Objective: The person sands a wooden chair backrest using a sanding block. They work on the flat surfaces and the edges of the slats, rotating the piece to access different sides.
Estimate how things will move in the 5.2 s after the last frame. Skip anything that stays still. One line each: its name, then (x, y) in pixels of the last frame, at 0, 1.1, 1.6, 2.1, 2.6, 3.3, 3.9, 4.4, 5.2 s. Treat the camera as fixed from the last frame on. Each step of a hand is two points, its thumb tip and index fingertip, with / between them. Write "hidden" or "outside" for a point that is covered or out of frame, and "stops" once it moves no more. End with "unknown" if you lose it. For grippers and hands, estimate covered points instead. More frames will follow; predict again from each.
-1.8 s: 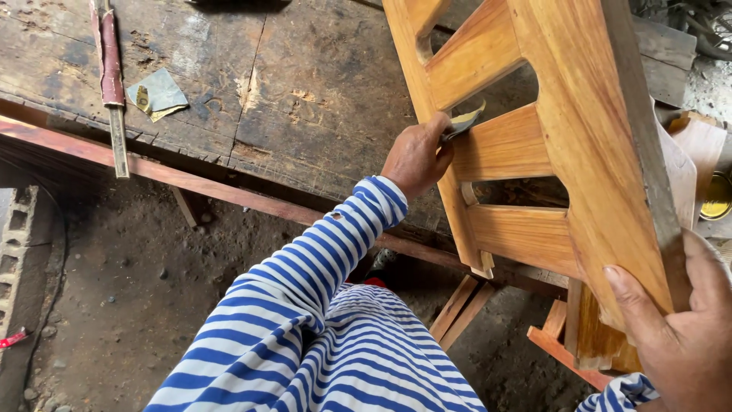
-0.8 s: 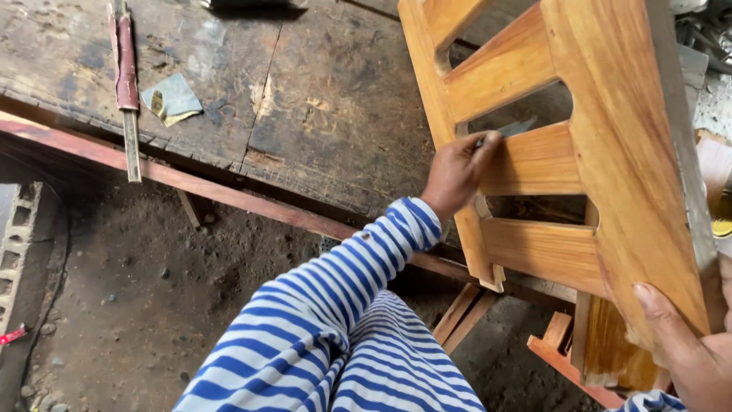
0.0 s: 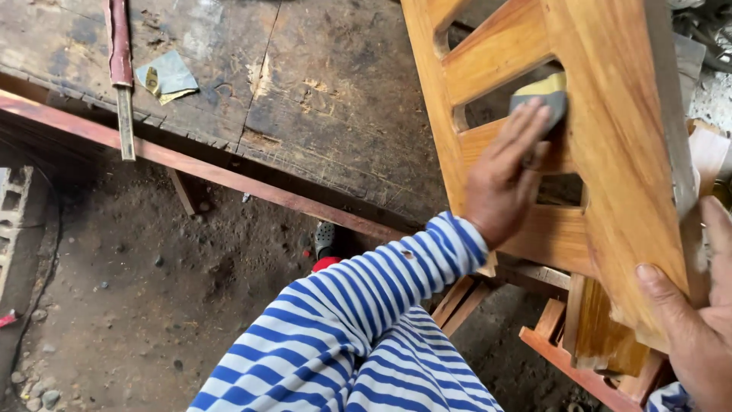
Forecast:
slatted wooden chair backrest: (543, 132) (463, 169) (440, 174) (441, 168) (440, 171) (447, 169) (442, 174) (449, 156) (527, 168)
folded grey sandpaper pad: (541, 101) (480, 199) (473, 221) (461, 196) (344, 169) (344, 192) (348, 187) (346, 188) (323, 143)
left hand: (536, 150)/(542, 112) (466, 218)/(482, 199) (465, 245)/(471, 222) (453, 223)/(463, 199) (357, 191)/(353, 172) (358, 215)/(355, 194) (359, 208)/(361, 188) (355, 208)/(358, 190) (306, 149)/(317, 161)
right hand: (648, 270)/(704, 205) (486, 286)/(503, 271) (455, 274)/(467, 266) (449, 272)/(457, 266) (479, 239)/(501, 222) (407, 133)/(427, 97) (436, 144)/(466, 110) (545, 113)/(554, 126) (727, 190)/(718, 174)

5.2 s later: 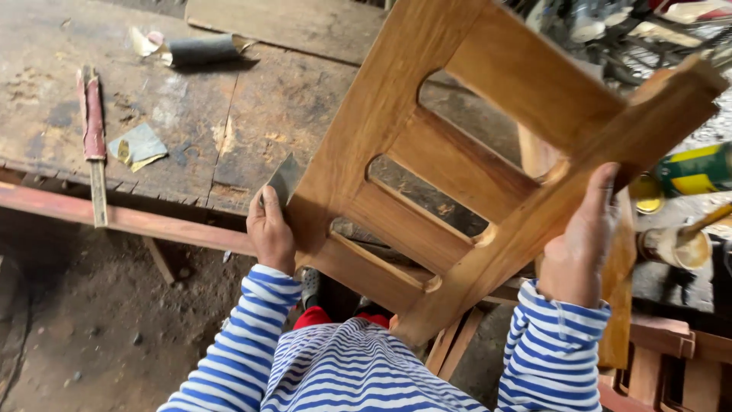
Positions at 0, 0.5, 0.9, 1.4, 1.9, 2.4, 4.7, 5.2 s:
slatted wooden chair backrest: (457, 177) (553, 162) (536, 178) (523, 202) (474, 166) (486, 158) hidden hidden
folded grey sandpaper pad: (282, 183) (337, 110) (330, 118) (287, 134) (468, 303) (213, 132) (211, 160) (211, 160)
stick wrapped in red sandpaper: (94, 143) (94, 143) (94, 143) (94, 143) (94, 143) (94, 143) (94, 142) (126, 133)
left hand: (266, 190)/(279, 200) (320, 112)/(337, 121) (324, 115)/(340, 110) (282, 159)/(290, 128) (461, 368)/(526, 326) (240, 156)/(234, 134) (129, 163)/(80, 140) (130, 141)/(104, 133)
right hand: (613, 169)/(613, 160) outside (726, 369)/outside (665, 397)/outside (637, 357)/outside (673, 336)/(697, 314) unknown

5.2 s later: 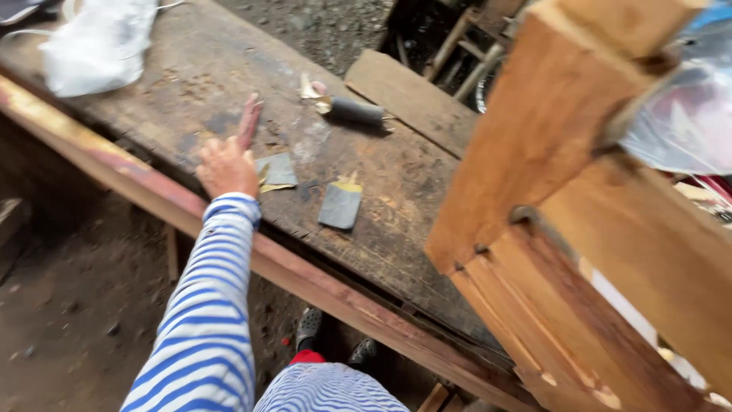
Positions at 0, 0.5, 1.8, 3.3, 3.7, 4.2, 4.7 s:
slatted wooden chair backrest: hidden hidden (723, 336) (713, 358) (692, 359) (704, 356) (699, 358)
stick wrapped in red sandpaper: (240, 143) (248, 145) outside (607, 312) outside outside (595, 331)
left hand: (249, 155)/(232, 141) (239, 160)/(223, 131) (602, 377)/(728, 367) (566, 265)/(615, 229) outside/(714, 407) (595, 389)/(645, 355) (570, 299)/(604, 260)

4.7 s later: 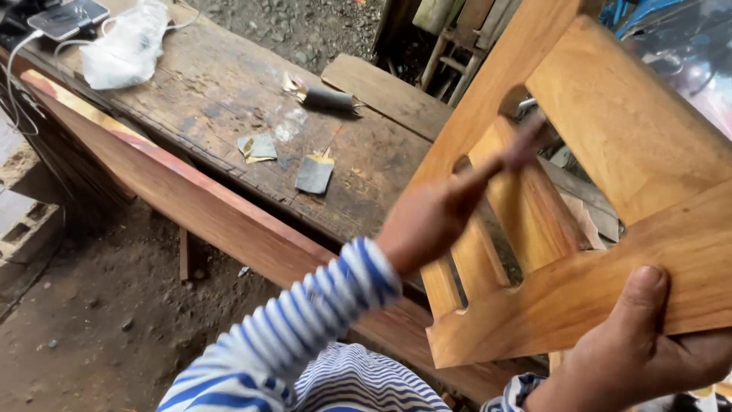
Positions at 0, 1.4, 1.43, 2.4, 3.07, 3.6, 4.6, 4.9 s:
slatted wooden chair backrest: (566, 200) (525, 197) (525, 198) (515, 194) (520, 192) (512, 193) (511, 209) (516, 183)
stick wrapped in red sandpaper: (478, 183) (464, 259) (464, 261) (413, 158) (416, 170) (412, 155) (404, 179) (441, 237)
left hand: (481, 187)/(502, 147) (499, 267)/(561, 219) (501, 270)/(558, 221) (434, 159)/(445, 118) (436, 166)/(448, 120) (432, 165)/(445, 122) (425, 188)/(445, 149) (443, 232)/(490, 195)
right hand: (659, 261)/(723, 268) (615, 272)/(702, 269) (613, 275)/(697, 270) (587, 278)/(623, 249) (605, 288)/(702, 281) (585, 292)/(671, 291) (598, 292)/(682, 272) (601, 278)/(660, 262)

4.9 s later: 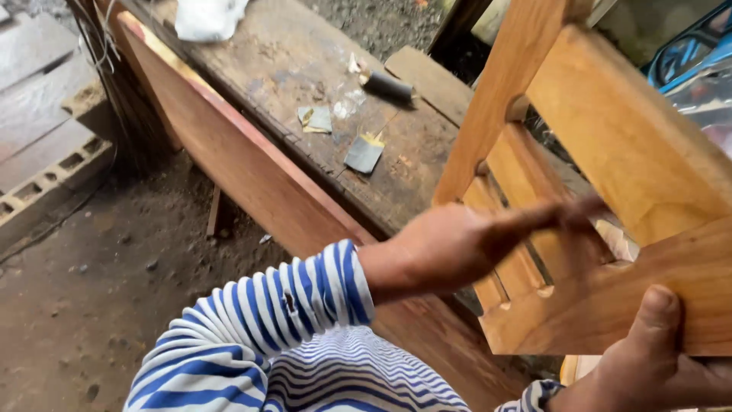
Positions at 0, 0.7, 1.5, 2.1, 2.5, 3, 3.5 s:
slatted wooden chair backrest: (583, 195) (589, 203) (574, 212) (588, 212) (594, 218) (600, 229) (577, 215)
stick wrapped in red sandpaper: (503, 232) (500, 250) (488, 230) (494, 216) (536, 281) (493, 203) (469, 158)
left hand: (503, 230)/(564, 197) (559, 267)/(603, 241) (546, 229)/(573, 206) (535, 220)/(567, 187) (565, 281)/(619, 249) (525, 195)/(553, 151) (498, 159)/(512, 121)
right hand: (662, 291)/(721, 288) (653, 281)/outside (653, 305)/outside (667, 314)/outside (677, 306)/outside (671, 303)/(708, 315) (639, 297)/(702, 300)

